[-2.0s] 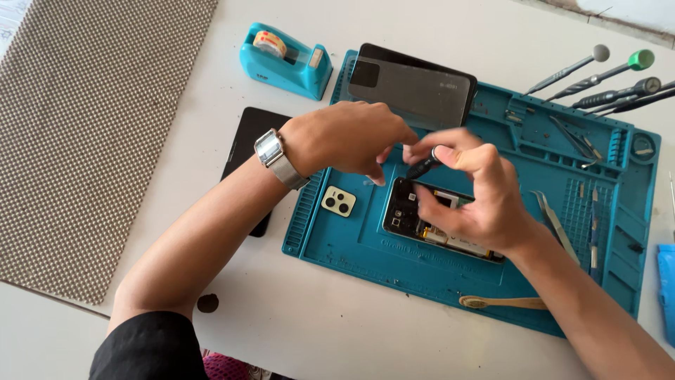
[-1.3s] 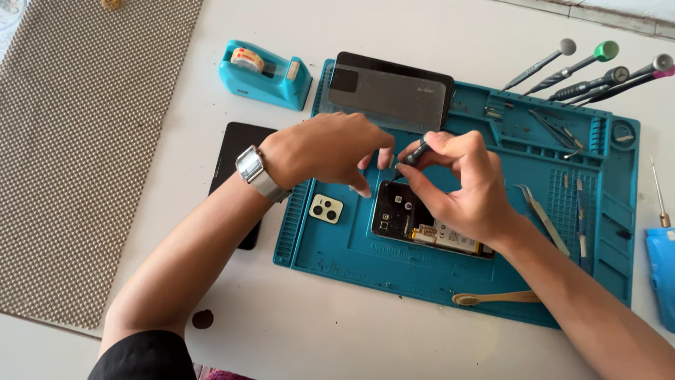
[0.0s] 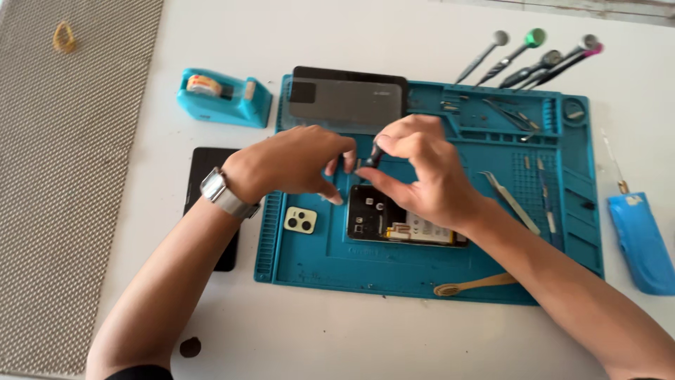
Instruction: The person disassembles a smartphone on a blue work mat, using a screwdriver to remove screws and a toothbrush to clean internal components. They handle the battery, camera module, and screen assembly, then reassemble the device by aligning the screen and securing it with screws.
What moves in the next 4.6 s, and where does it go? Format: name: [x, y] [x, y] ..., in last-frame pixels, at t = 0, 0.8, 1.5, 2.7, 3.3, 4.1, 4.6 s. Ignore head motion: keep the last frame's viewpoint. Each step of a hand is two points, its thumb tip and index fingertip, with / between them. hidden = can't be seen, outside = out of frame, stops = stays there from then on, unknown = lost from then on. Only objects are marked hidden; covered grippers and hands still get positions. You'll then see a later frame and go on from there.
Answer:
opened smartphone body: [407, 216] [411, 216] [408, 217] [410, 182] [430, 165] [413, 214] [357, 166]
dark ribbed precision screwdriver: [374, 156] [406, 148] hidden [507, 172] stops
left hand: [338, 204]/[344, 172] [368, 211]/[369, 198] [381, 250]/[393, 221] [386, 175]/[391, 158] [387, 150]/[387, 137] [354, 157]/[482, 182] [334, 131]/[373, 148]
right hand: [363, 172]/[379, 148] [410, 160]/[444, 132] [505, 199]/[479, 169] [460, 202]/[460, 192] [477, 174]/[476, 166] [422, 280]/[413, 270] [528, 188]/[542, 186]

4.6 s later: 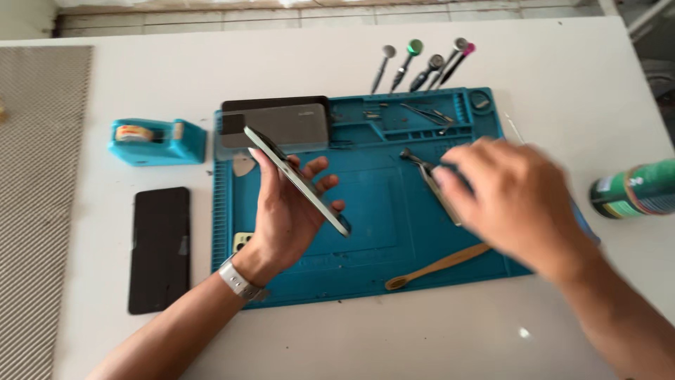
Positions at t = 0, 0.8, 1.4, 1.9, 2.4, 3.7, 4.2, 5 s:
opened smartphone body: [297, 182] [259, 126] [241, 119] [243, 117] [244, 117] [243, 131] [252, 133] [313, 207]
dark ribbed precision screwdriver: [424, 166] [424, 166] [419, 169] [407, 241] [409, 222] [414, 247] [358, 247] [360, 276]
bamboo toothbrush: [440, 265] [417, 269] [437, 247] [437, 249] [438, 242] [445, 186] stops
left hand: [259, 155]/[301, 164] [243, 123]/[252, 101] [223, 111]/[229, 75] [215, 104]/[232, 75] [207, 102]/[234, 83] [204, 109]/[226, 81] [232, 113]/[242, 84] [343, 239]/[322, 170]
right hand: [442, 177]/[454, 173] [425, 272]/[427, 260] [424, 175]/[425, 167] [413, 255]/[419, 242] [415, 241]/[426, 238] [427, 260]/[412, 250] [386, 256]/[364, 244] [397, 276]/[367, 267]

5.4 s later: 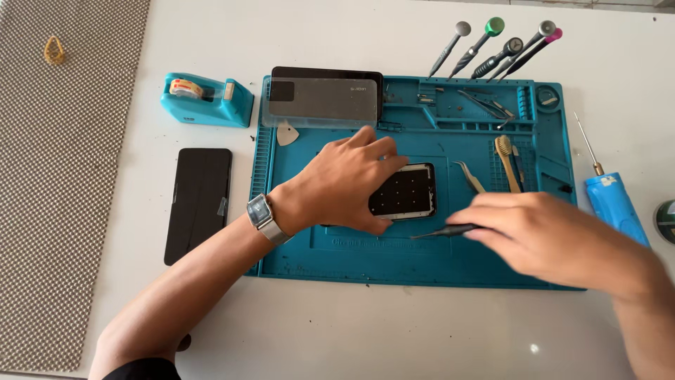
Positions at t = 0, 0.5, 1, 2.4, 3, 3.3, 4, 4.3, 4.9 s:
opened smartphone body: [380, 193] [377, 191] [377, 191] [377, 191] [391, 191] [397, 177] [421, 210] [435, 208] [399, 191]
dark ribbed precision screwdriver: [457, 229] [416, 263] [429, 265] [445, 147] [444, 153] stops
left hand: [385, 222]/[404, 155] [403, 205]/[408, 153] [397, 259]/[405, 244] [338, 202]/[328, 158] [359, 217]/[366, 153] [359, 177]/[363, 162] [379, 198]/[393, 204] [413, 250]/[428, 209] [398, 231]/[408, 192]
right hand: [465, 244]/[452, 228] [433, 280]/[406, 257] [453, 280]/[429, 262] [448, 157]/[447, 144] [414, 223]/[401, 187] [432, 188]/[426, 178] [458, 153]/[444, 165] [507, 134]/[452, 134] [431, 212]/[425, 220]

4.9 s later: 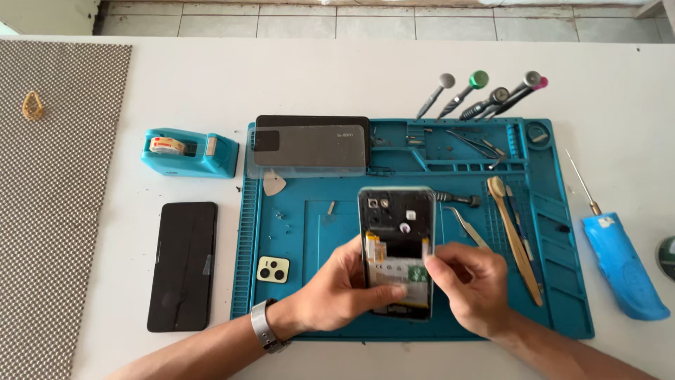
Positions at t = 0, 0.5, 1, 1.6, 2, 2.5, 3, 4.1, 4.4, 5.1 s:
opened smartphone body: [397, 251] [398, 251] [397, 247] [391, 239] [398, 233] [397, 238] [398, 268] [398, 269] [398, 267] [395, 255]
left hand: [397, 292]/[406, 247] [393, 291]/[407, 257] [393, 288]/[406, 258] [394, 287]/[390, 224] [378, 271]/[357, 183] [364, 268]/[359, 182] [367, 270]/[379, 197] [372, 294]/[385, 204] [379, 282]/[382, 201] [368, 254]/[363, 195]
right hand: [432, 264]/[425, 270] [435, 270]/[426, 270] [442, 269]/[420, 261] [424, 277]/[423, 265] [424, 264]/[424, 253] [413, 279]/[413, 270] [410, 295]/[399, 242] [403, 304]/[404, 240] [405, 300]/[409, 238] [409, 284]/[404, 248]

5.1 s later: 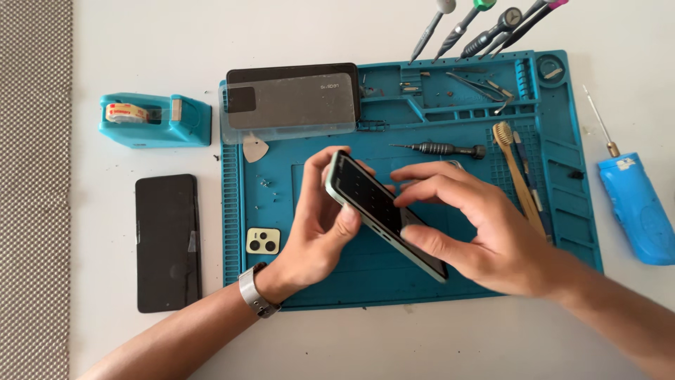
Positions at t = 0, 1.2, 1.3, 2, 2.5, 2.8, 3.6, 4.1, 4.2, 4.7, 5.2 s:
opened smartphone body: [386, 214] [382, 219] [384, 218] [397, 228] [407, 241] [397, 234] [412, 245] [407, 237] stops
curved metal tweezers: [456, 165] [456, 165] [456, 165] [456, 165] [456, 165] [456, 165] [451, 218] [420, 250] [413, 249] [408, 250] [401, 251]
left hand: [356, 215]/[348, 150] [371, 228]/[335, 198] [372, 229]/[346, 203] [376, 241]/[372, 219] [382, 260]/[390, 237] [375, 253]/[381, 231] [380, 283]/[374, 248] [376, 264]/[373, 232] [376, 263]/[374, 232] [374, 258]/[375, 230] [374, 256]/[377, 231]
right hand: [404, 243]/[397, 205] [413, 235]/[432, 223] [413, 230]/[434, 220] [416, 244]/[442, 237] [588, 182]/[608, 176] [534, 200]/[544, 188] [476, 237]/[449, 201] [454, 262]/[423, 234] [455, 261]/[420, 232] [467, 256]/[408, 237] [473, 258]/[409, 239]

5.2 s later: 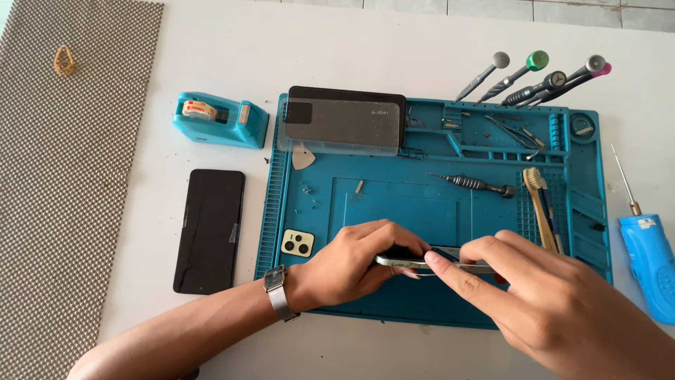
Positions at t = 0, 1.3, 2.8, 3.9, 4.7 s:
opened smartphone body: [448, 261] [456, 260] [421, 233] [424, 231] [415, 218]
curved metal tweezers: [432, 274] [419, 280] [450, 306] [441, 315] [519, 296]
left hand: [408, 275]/[417, 251] [407, 276]/[407, 257] [408, 278]/[416, 270] [411, 276]/[415, 275] [404, 264]/[406, 263]
right hand: [503, 293]/[443, 264] [467, 312]/[436, 271] [457, 310]/[447, 307] [440, 312]/[443, 326] [493, 269]/[501, 283]

